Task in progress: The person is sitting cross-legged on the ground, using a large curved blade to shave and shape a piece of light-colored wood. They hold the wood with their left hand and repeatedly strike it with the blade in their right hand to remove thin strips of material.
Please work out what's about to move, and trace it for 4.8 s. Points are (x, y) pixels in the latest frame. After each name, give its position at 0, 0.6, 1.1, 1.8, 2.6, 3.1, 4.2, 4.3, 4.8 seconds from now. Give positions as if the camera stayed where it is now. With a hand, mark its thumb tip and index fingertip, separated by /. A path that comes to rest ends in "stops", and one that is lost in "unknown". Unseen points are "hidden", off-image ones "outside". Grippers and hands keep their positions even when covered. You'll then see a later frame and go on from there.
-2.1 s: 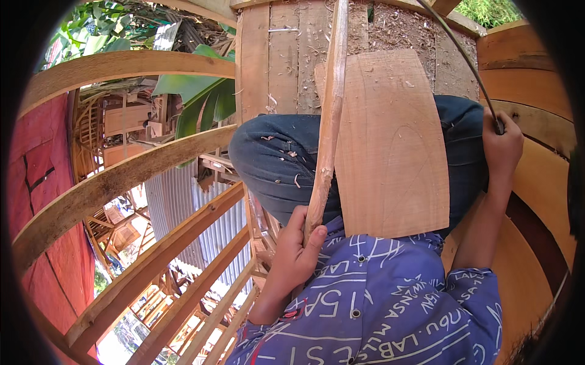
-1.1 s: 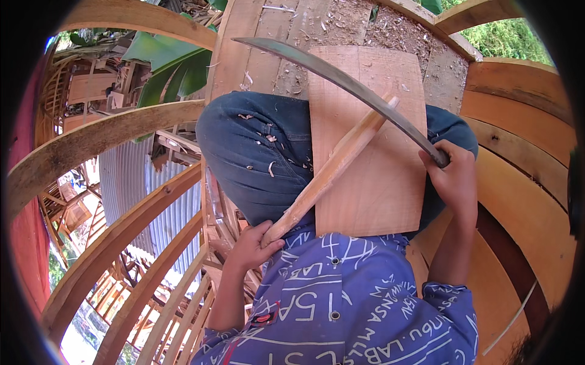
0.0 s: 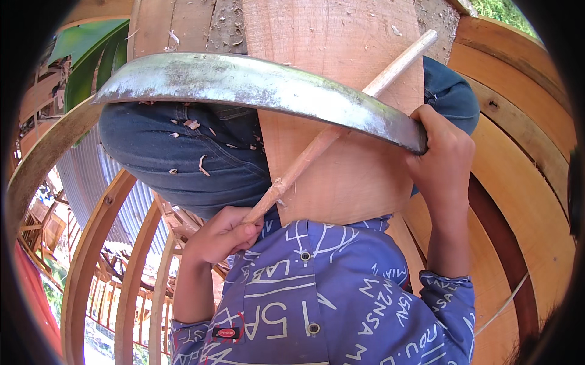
large curved machete: (279, 89) (290, 86) (289, 86) (377, 58) (320, 59) (331, 59) (285, 60) (293, 63) (307, 54)
light wooden stick: (329, 137) (338, 144) (335, 140) (328, 121) (328, 123) (322, 117) (314, 122) (325, 124) (330, 122)
left hand: (256, 226)/(246, 237) (270, 229)/(261, 237) (275, 226)/(265, 232) (266, 216)/(264, 230) (272, 207)/(268, 227) (263, 206)/(264, 226) (264, 199)/(262, 222) (271, 201)/(268, 222) (270, 201)/(266, 221)
right hand: (405, 136)/(418, 126) (427, 137)/(431, 127) (419, 142)/(423, 133) (418, 121)/(430, 129) (414, 137)/(415, 122) (422, 127)/(426, 121) (404, 129)/(406, 113) (414, 128)/(419, 112) (421, 135)/(421, 108)

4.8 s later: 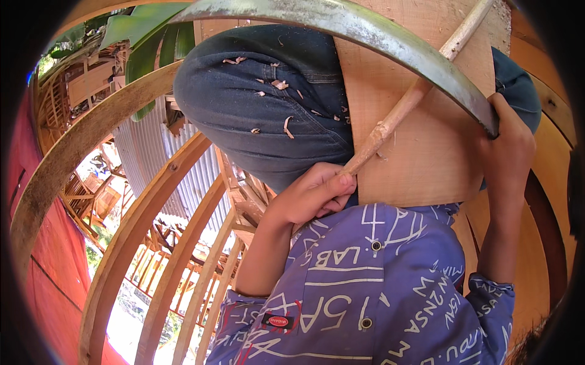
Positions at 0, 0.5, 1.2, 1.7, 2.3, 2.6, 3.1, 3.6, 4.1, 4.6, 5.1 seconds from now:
large curved machete: (379, 36) (383, 38) (435, 31) (439, 31) (356, 43) (439, 31) (421, 28) (410, 27) (376, 21) (349, 30) (357, 33)
light wooden stick: (407, 102) (394, 100) (399, 98) (395, 96) (383, 103) (386, 100) (383, 94) (379, 93) (378, 94) (380, 98) (380, 101)
left hand: (347, 174)/(338, 198) (343, 170)/(338, 198) (346, 163)/(338, 196) (341, 160)/(338, 193) (334, 162)/(335, 195) (337, 155)/(341, 190) (336, 155)/(337, 189) (332, 156)/(337, 189) (333, 155)/(336, 187) (336, 155)/(337, 190) (335, 163)/(336, 196)
right hand: (490, 125)/(489, 97) (479, 102)/(485, 93) (484, 108)/(489, 102) (486, 103)/(492, 98) (474, 94)/(479, 86) (487, 83)/(495, 84) (477, 85)/(486, 84) (473, 93)/(480, 85) (469, 82)/(474, 72) (462, 88)/(471, 83) (475, 77)/(483, 72)

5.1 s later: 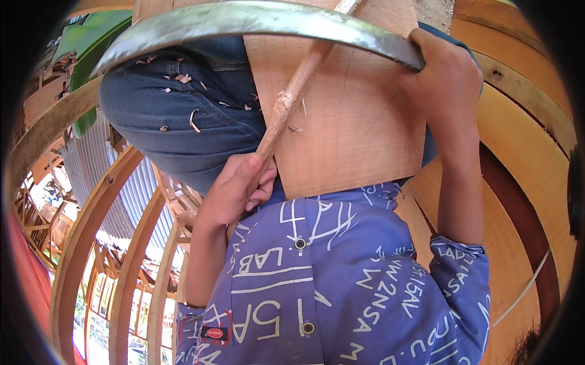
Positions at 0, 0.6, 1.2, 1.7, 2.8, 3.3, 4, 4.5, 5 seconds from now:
large curved machete: (279, 18) outside (278, 5) outside outside (277, 41) outside outside outside
light wooden stick: (300, 79) (313, 57) (321, 51) (338, 41) (323, 43) (301, 76) (312, 55) (312, 49) (309, 54)
left hand: (254, 146)/(263, 184) (261, 134)/(267, 175) (266, 130)/(267, 169) (268, 124)/(268, 167) (282, 157)/(273, 159) (273, 159)/(255, 161) (261, 154)/(246, 174) (259, 155)/(247, 170) (275, 170)/(252, 168)
right hand: (405, 48)/(414, 43) (436, 39)/(443, 40) (404, 40)/(415, 39) (447, 37)/(455, 39) (435, 28)/(446, 26) (409, 66)/(417, 58) (453, 55)/(456, 44) (451, 55)/(459, 51) (440, 46)/(446, 45)

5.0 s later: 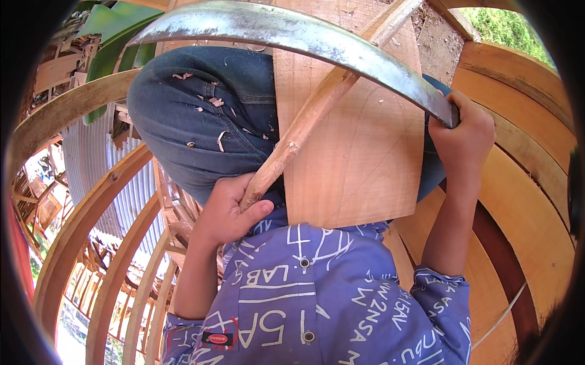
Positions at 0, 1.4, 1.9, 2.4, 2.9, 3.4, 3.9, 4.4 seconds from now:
large curved machete: (315, 38) (281, 39) (306, 27) (313, 20) (285, 59) outside outside outside
light wooden stick: (320, 102) (242, 92) (245, 87) (253, 73) (266, 58) (267, 66) (319, 62) (278, 36)
left hand: (277, 205)/(254, 199) (245, 210)/(223, 210) (253, 204)/(227, 205) (260, 199)/(232, 204) (259, 195)/(234, 196) (258, 184)/(238, 196) (306, 227)/(280, 236) (271, 163)/(253, 167)
right hand: (438, 102)/(444, 100) (388, 40)/(394, 36) (402, 44)/(406, 44) (404, 44)/(406, 42) (384, 61)/(388, 54) (410, 32)/(416, 34) (405, 35)/(409, 33) (405, 22)/(406, 22)

